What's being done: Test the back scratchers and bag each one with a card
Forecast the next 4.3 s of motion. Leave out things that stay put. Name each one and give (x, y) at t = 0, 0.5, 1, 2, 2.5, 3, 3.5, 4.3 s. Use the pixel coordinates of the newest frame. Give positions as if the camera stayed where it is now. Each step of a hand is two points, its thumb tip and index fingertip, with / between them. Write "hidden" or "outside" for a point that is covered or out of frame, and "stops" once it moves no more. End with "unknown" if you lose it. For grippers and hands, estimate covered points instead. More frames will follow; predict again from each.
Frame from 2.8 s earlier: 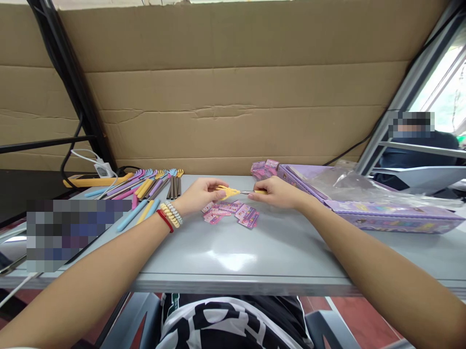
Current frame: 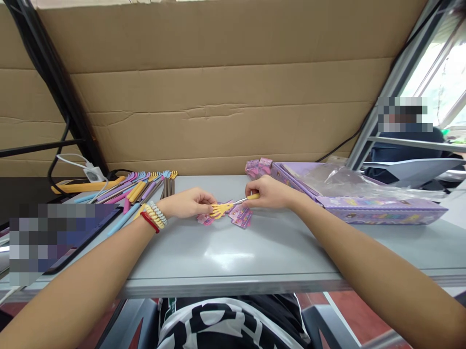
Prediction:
yellow hand-shaped back scratcher: (242, 201) (242, 199) (241, 199) (241, 186) (251, 173) (312, 152) (308, 158) (235, 195)
left hand: (213, 212)/(215, 217) (212, 209)/(212, 214) (209, 210)/(214, 216) (204, 194)/(210, 188) (209, 205)/(205, 205) (210, 207)/(205, 207) (209, 207)/(205, 206) (214, 200)/(213, 173)
right hand: (242, 205)/(251, 200) (241, 206)/(251, 201) (241, 205)/(250, 201) (244, 190)/(247, 194) (250, 174)/(260, 189) (296, 160)/(306, 167) (305, 173)/(306, 169) (244, 189)/(243, 194)

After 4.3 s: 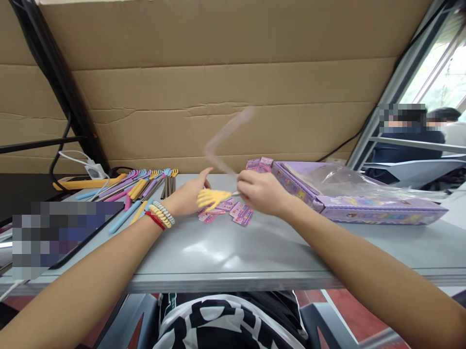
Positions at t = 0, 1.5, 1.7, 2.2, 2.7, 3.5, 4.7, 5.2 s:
yellow hand-shaped back scratcher: (236, 194) (240, 190) (241, 191) (256, 179) (255, 183) (266, 167) (277, 158) (274, 160)
long clear plastic bag: (218, 143) (227, 202) (226, 208) (240, 204) (229, 194) (225, 172) (222, 189) (218, 198)
left hand: (215, 198)/(214, 172) (220, 215)/(196, 204) (221, 219)/(196, 205) (205, 208)/(211, 193) (190, 167)/(186, 166) (194, 176)/(192, 167) (210, 211)/(209, 213) (213, 197)/(215, 186)
right hand: (245, 188)/(244, 193) (239, 230)/(243, 203) (236, 224)/(246, 205) (249, 200)/(263, 188) (256, 205)/(264, 191) (257, 183)/(270, 176) (264, 165)/(278, 167) (260, 165)/(276, 172)

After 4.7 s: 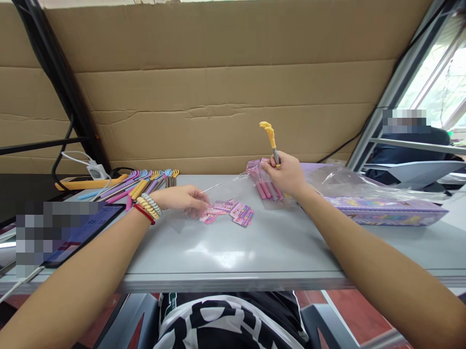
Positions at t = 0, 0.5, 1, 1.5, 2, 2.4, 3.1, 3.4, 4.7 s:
yellow hand-shaped back scratcher: (277, 159) (274, 161) (257, 179) (255, 178) (249, 185) (246, 187) (245, 186) (245, 185) (259, 182)
long clear plastic bag: (222, 190) (218, 199) (227, 188) (227, 193) (223, 198) (217, 198) (216, 197) (213, 196) (194, 186)
left hand: (210, 211)/(210, 214) (213, 198)/(216, 187) (212, 196)/(220, 174) (216, 201)/(224, 184) (227, 214)/(236, 186) (225, 212)/(231, 196) (226, 206)/(224, 196) (227, 204)/(224, 197) (212, 190)/(211, 185)
right hand: (264, 165)/(278, 168) (260, 166)/(276, 173) (241, 186)/(256, 192) (243, 199)/(259, 188) (238, 203)/(255, 194) (235, 201)/(254, 194) (232, 199)/(237, 189) (232, 205)/(250, 196) (249, 181)/(269, 190)

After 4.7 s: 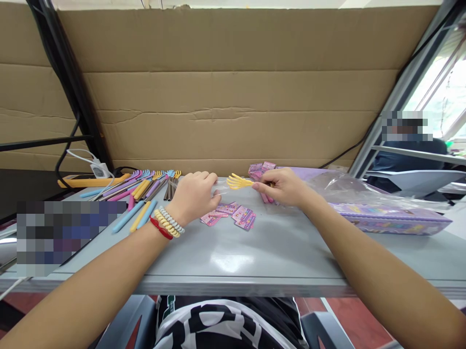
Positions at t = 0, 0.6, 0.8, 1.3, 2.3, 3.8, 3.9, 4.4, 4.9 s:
yellow hand-shaped back scratcher: (262, 185) (254, 193) (253, 194) (245, 203) (239, 201) (223, 188) (226, 178) (218, 175) (211, 176)
long clear plastic bag: (197, 187) (201, 190) (201, 191) (201, 194) (194, 187) (189, 180) (193, 164) (188, 149) (194, 161)
left hand: (215, 192)/(213, 187) (216, 195)/(216, 189) (217, 197)/(217, 191) (223, 203)/(222, 199) (219, 198)/(220, 197) (221, 195)/(222, 181) (227, 194)/(222, 175) (225, 170)/(222, 180) (210, 165)/(210, 173)
right hand: (253, 184)/(272, 194) (249, 193)/(269, 199) (247, 195)/(267, 200) (237, 202)/(239, 197) (240, 202)/(246, 209) (239, 196)/(248, 201) (241, 189)/(249, 196) (234, 191)/(238, 197) (240, 210)/(233, 193)

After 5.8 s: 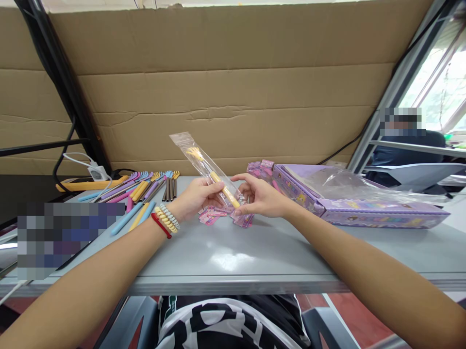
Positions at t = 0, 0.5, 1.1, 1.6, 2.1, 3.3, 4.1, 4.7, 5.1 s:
long clear plastic bag: (210, 174) (215, 177) (215, 175) (214, 181) (215, 182) (218, 185) (217, 184) (215, 183) (208, 179)
left hand: (228, 185)/(229, 192) (234, 194)/(234, 200) (236, 199)/(234, 198) (225, 180)/(221, 184) (227, 183)/(223, 184) (235, 195)/(231, 192) (235, 197)/(229, 193) (230, 195)/(227, 190) (223, 190)/(219, 189)
right hand: (234, 217)/(230, 182) (232, 217)/(225, 177) (236, 215)/(225, 175) (234, 218)/(221, 183) (233, 217)/(221, 181) (233, 226)/(222, 180) (231, 222)/(218, 189) (228, 223)/(220, 186) (234, 233)/(218, 206)

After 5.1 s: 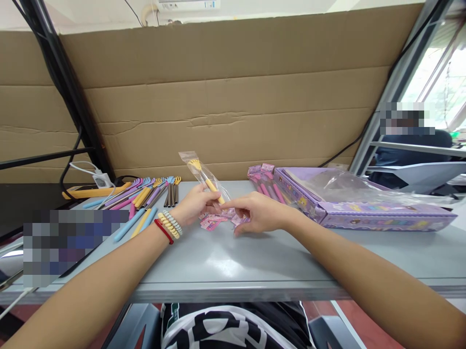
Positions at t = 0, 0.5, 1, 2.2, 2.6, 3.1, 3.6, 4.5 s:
yellow hand-shaped back scratcher: (209, 183) (205, 180) (209, 178) (221, 183) (221, 180) (221, 178) (222, 177) (226, 181)
long clear plastic bag: (209, 184) (204, 180) (206, 174) (218, 175) (216, 171) (217, 168) (218, 168) (224, 172)
left hand: (224, 195)/(219, 194) (219, 185)/(216, 186) (226, 191)/(221, 183) (238, 205)/(232, 196) (238, 216)/(231, 197) (236, 219)/(234, 189) (235, 214)/(234, 194) (238, 214)/(236, 210)
right hand: (235, 238)/(219, 211) (234, 209)/(227, 206) (233, 213)/(229, 217) (234, 213)/(233, 216) (235, 209)/(233, 203) (230, 209)/(238, 197) (230, 203)/(247, 217) (230, 212)/(241, 223)

